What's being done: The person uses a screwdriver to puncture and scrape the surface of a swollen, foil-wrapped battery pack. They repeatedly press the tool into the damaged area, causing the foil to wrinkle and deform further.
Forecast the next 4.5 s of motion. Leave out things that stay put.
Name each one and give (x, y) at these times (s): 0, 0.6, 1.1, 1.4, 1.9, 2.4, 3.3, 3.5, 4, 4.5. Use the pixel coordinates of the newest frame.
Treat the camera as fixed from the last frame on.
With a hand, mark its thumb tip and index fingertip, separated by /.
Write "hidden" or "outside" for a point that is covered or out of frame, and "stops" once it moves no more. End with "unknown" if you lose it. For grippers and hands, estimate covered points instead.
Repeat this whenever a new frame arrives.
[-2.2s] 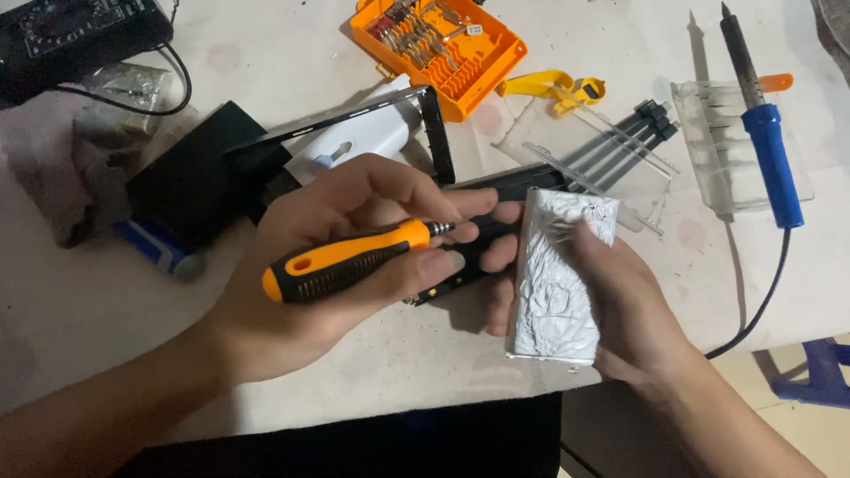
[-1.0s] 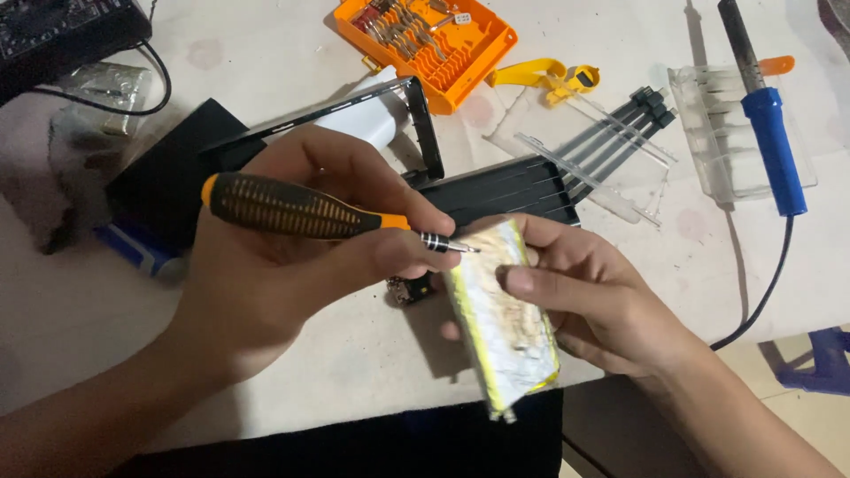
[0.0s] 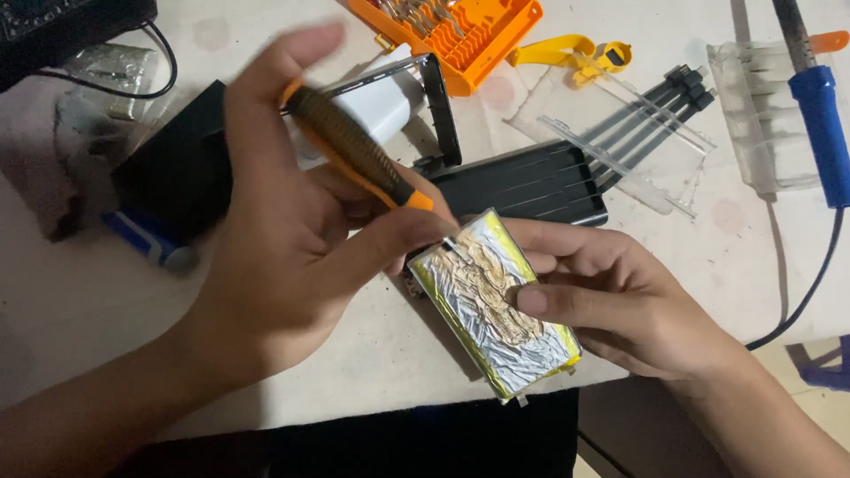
orange and black screwdriver: (369, 162) (394, 181) (387, 178) (390, 179) (400, 197) (413, 209) (426, 229) (421, 234) (412, 219) (415, 232)
left hand: (437, 231)/(337, 51) (458, 246)/(381, 73) (451, 241)/(383, 105) (452, 243)/(390, 114) (457, 253)/(394, 137) (472, 278)/(417, 155) (482, 296)/(429, 179) (480, 298)/(427, 185) (475, 280)/(410, 166) (476, 298)/(412, 181)

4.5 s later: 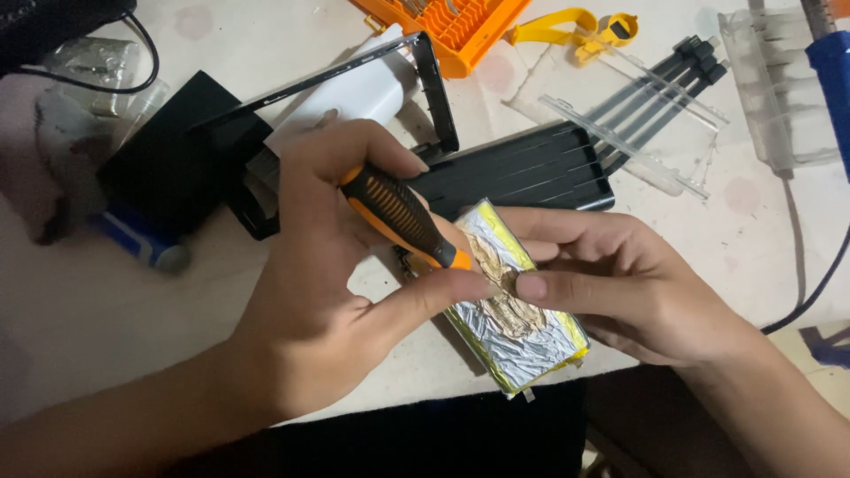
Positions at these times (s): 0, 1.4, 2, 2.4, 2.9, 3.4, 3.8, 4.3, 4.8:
orange and black screwdriver: (409, 224) (444, 234) (410, 219) (384, 166) (322, 128) (352, 142) (370, 199) (385, 201) (374, 181)
foil-wrapped battery pack: (503, 297) (514, 295) (624, 252) (600, 213) (590, 203) (542, 239) (512, 268) (511, 259) (510, 258)
left hand: (476, 292)/(404, 170) (504, 293)/(435, 183) (488, 272)/(338, 116) (458, 222)/(373, 141) (398, 181)/(282, 51) (455, 223)/(411, 123) (469, 242)/(408, 194) (472, 238)/(432, 199) (443, 200)/(415, 175)
right hand: (520, 290)/(457, 231) (531, 282)/(467, 228) (641, 190)/(577, 198) (626, 258)/(552, 148) (615, 228)/(557, 137) (614, 229)/(519, 200) (580, 258)/(473, 209) (576, 254)/(480, 208) (576, 251)/(485, 204)

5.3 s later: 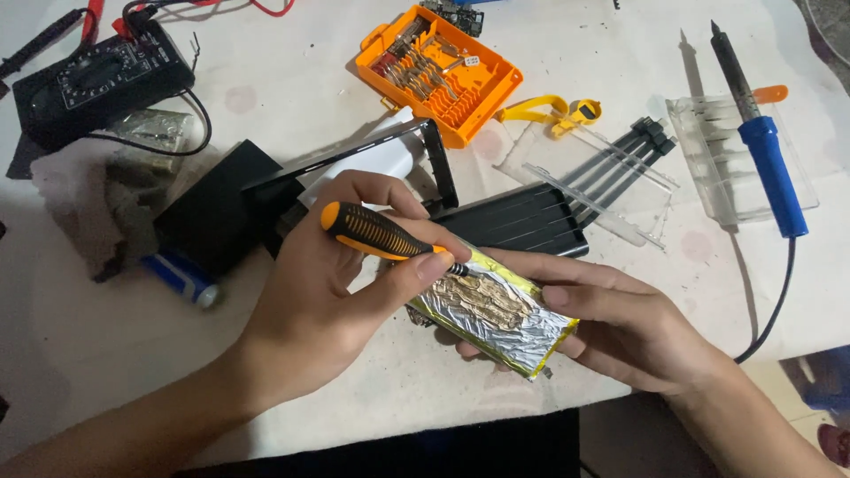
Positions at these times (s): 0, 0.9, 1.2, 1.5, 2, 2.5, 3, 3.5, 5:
orange and black screwdriver: (390, 239) (408, 253) (411, 255) (411, 252) (410, 252) (426, 266) (439, 279) (439, 278) (429, 274)
left hand: (439, 259)/(427, 229) (454, 280)/(429, 246) (462, 283)/(433, 250) (456, 279)/(429, 248) (456, 278)/(430, 246) (471, 297)/(438, 260) (485, 310)/(454, 274) (482, 307)/(451, 272) (479, 303)/(445, 266)

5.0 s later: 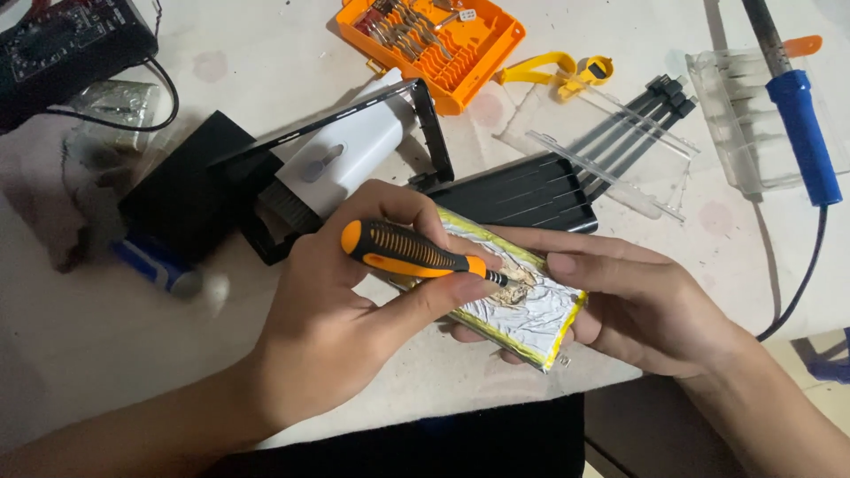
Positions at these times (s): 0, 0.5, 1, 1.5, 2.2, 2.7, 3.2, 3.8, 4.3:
orange and black screwdriver: (420, 255) (429, 330) (447, 357) (443, 341) (448, 349) (460, 357) (450, 354) (441, 349) (441, 345)
foil-wrapped battery pack: (499, 288) (513, 228) (545, 219) (557, 213) (562, 214) (560, 216) (548, 222) (558, 214) (556, 215)
left hand: (476, 286)/(438, 245) (509, 345)/(480, 297) (520, 378)/(512, 329) (519, 362)/(505, 316) (523, 373)/(508, 317) (515, 359)/(516, 324) (517, 353)/(509, 320) (513, 343)/(499, 314) (519, 342)/(501, 304)
right hand: (555, 265)/(479, 237) (576, 275)/(513, 212) (569, 304)/(518, 203) (548, 308)/(507, 194) (538, 311)/(507, 201) (533, 311)/(501, 203) (529, 316)/(497, 209) (525, 308)/(507, 206) (527, 307)/(508, 200)

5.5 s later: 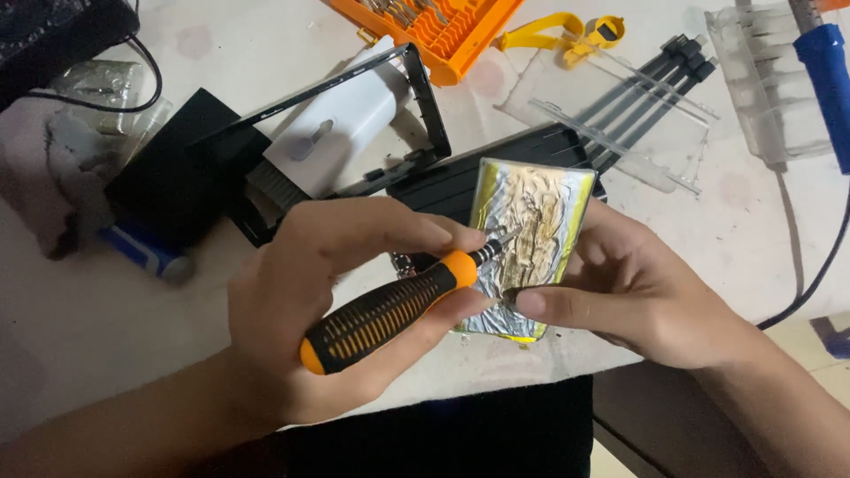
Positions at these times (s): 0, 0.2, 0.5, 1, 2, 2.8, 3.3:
orange and black screwdriver: (398, 304) (393, 316) (384, 286) (365, 230) (369, 231) (371, 230) (378, 235)
foil-wrapped battery pack: (523, 248) (516, 262) (511, 266) (495, 288) stops
left hand: (486, 304)/(432, 234) (474, 301)/(425, 242) (458, 293)/(411, 218) (451, 266)/(401, 189) (456, 273)/(418, 222) (455, 273)/(420, 225) (452, 275)/(415, 204)
right hand: (527, 305)/(495, 239) (525, 311)/(489, 241) (519, 310)/(483, 222) (506, 330)/(462, 216) (501, 335)/(463, 206) stops

